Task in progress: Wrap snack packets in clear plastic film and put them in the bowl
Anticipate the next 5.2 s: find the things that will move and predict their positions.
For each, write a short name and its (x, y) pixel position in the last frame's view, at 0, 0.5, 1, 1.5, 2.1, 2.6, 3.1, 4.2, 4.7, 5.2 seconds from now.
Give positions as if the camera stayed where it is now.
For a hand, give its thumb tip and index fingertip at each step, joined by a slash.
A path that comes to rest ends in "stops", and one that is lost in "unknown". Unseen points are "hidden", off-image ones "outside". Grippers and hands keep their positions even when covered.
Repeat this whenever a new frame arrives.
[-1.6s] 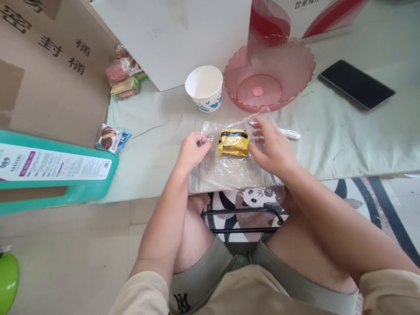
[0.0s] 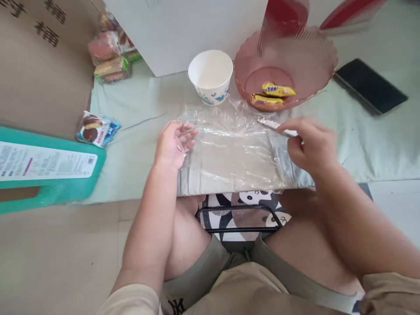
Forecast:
clear plastic film: (231, 147) (225, 153) (252, 141) (253, 143) (239, 145) (246, 148) (246, 155) (242, 147) (228, 151) (238, 151)
left hand: (184, 124)/(181, 129) (185, 133)/(178, 127) (218, 181)/(231, 153) (215, 168)/(218, 168) (196, 149)/(186, 148) (211, 141)/(204, 146) (220, 175)/(212, 166) (203, 142)/(196, 153) (200, 143)/(194, 135) (252, 190)/(254, 181)
right hand: (297, 142)/(276, 139) (254, 175)/(251, 176) (291, 128)/(285, 141) (281, 149)/(285, 163) (286, 136)/(279, 146) (299, 122)/(291, 136) (285, 137)/(284, 146) (290, 140)/(286, 137) (260, 155)/(252, 154) (293, 137)/(282, 136)

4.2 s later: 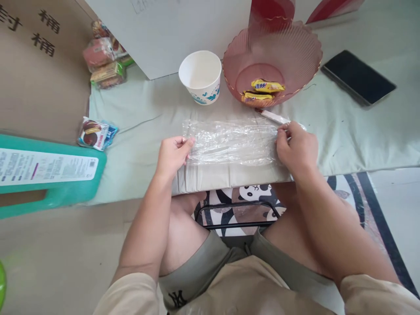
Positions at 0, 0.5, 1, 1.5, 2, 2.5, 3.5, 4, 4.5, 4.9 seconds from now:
clear plastic film: (233, 144) (219, 148) (230, 148) (221, 133) (229, 144) (231, 144) (227, 143) (230, 141) (231, 135) (234, 144)
left hand: (195, 140)/(189, 151) (192, 141)/(185, 134) (244, 184)/(246, 175) (212, 146)/(211, 157) (218, 161)/(213, 166) (207, 145)/(215, 140) (211, 144)/(204, 159) (212, 142)/(207, 145) (225, 165)/(225, 156) (214, 153)/(218, 153)
right hand: (280, 134)/(277, 132) (250, 150)/(242, 150) (280, 131)/(270, 130) (252, 157)/(254, 120) (244, 150)/(247, 153) unknown

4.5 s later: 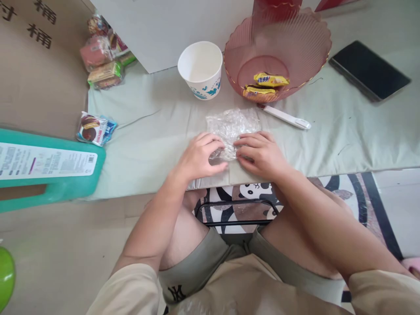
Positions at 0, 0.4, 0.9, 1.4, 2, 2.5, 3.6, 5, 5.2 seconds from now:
clear plastic film: (231, 131) (234, 141) (232, 144) (236, 151) (254, 152) (235, 151) (239, 143) hidden hidden
blue and white snack packets: (96, 129) (96, 129) (96, 129) (96, 129) (96, 129) (96, 129) (96, 129) (101, 138) (111, 128)
clear plastic film: hidden hidden hidden hidden hidden hidden hidden (97, 139) (106, 129)
left hand: (225, 162)/(224, 153) (213, 150)/(218, 150) (210, 148)/(209, 130) (213, 153)/(217, 126) (236, 147)/(237, 149) (225, 164)/(230, 153) (229, 143)/(224, 134) (188, 127)/(196, 121) unknown
right hand: (237, 158)/(234, 158) (242, 167)/(239, 151) (251, 147)/(249, 125) (241, 160)/(243, 130) (242, 150)/(238, 147) (236, 159)/(237, 158) (238, 149)/(247, 147) (113, 140)/(94, 133) (120, 133)/(98, 122)

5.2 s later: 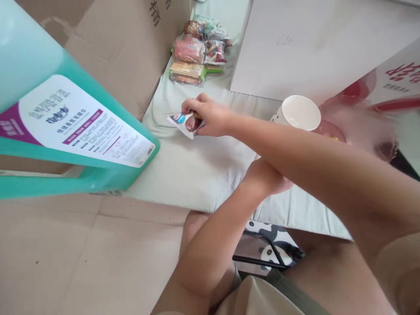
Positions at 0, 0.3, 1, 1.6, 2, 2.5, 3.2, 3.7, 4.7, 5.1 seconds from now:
blue and white snack packets: (187, 123) (415, 148) (298, 158) (307, 160) (311, 158) (290, 161) (304, 179) (311, 177) (309, 181) (297, 178)
clear plastic film: (187, 123) outside (302, 155) (311, 158) (315, 156) (293, 159) (295, 176) (298, 175) (302, 205) (280, 198)
white utility knife: hidden hidden (351, 172) (358, 181) (363, 186) (343, 179) (409, 192) stops
right hand: (198, 132)/(183, 114) outside/(368, 133) (338, 177)/(340, 171) (341, 186)/(339, 190) (333, 189)/(318, 198) (333, 182)/(325, 178) (325, 188)/(317, 187) (357, 198)/(354, 201) (310, 230)/(300, 228) (296, 194)/(294, 172)

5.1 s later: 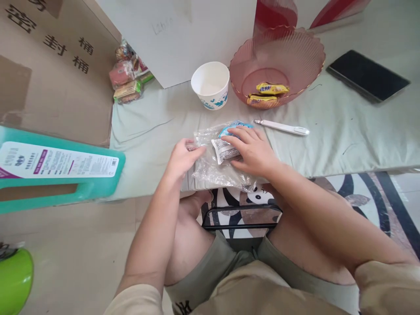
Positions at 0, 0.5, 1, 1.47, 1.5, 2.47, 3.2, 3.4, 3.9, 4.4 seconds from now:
blue and white snack packets: (230, 143) (234, 133) (254, 103) (275, 71) stops
clear plastic film: (223, 166) (223, 159) (221, 153) (223, 162) (223, 163) (228, 147) (232, 153) (236, 155) (229, 147) (227, 146)
left hand: (207, 147)/(197, 143) (198, 137)/(202, 135) (196, 132)/(199, 129) (184, 137)/(194, 131) (184, 137)/(193, 132) (192, 125)/(183, 130) (191, 121)/(181, 115) (199, 126)/(196, 124) (177, 108)/(179, 117) (184, 112)/(183, 120)
right hand: (233, 158)/(222, 139) (236, 144)/(228, 124) unknown

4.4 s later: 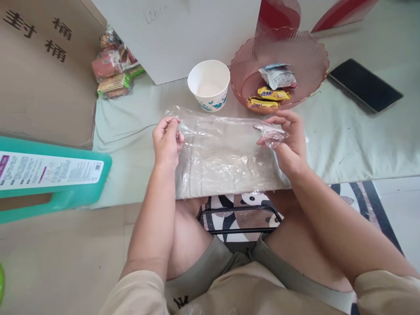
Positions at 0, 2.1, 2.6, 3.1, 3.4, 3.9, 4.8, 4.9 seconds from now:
clear plastic film: (226, 153) (224, 148) (228, 151) (231, 152) (230, 150) (222, 153) (212, 147) (212, 147)
left hand: (180, 114)/(178, 124) (178, 122)/(174, 127) (188, 135)/(181, 132) (193, 134)/(188, 129) (194, 128)/(185, 124) (181, 136)/(167, 137) (168, 138)/(172, 134) (167, 139)/(173, 135)
right hand: (262, 140)/(271, 116) (275, 127)/(274, 128) unknown

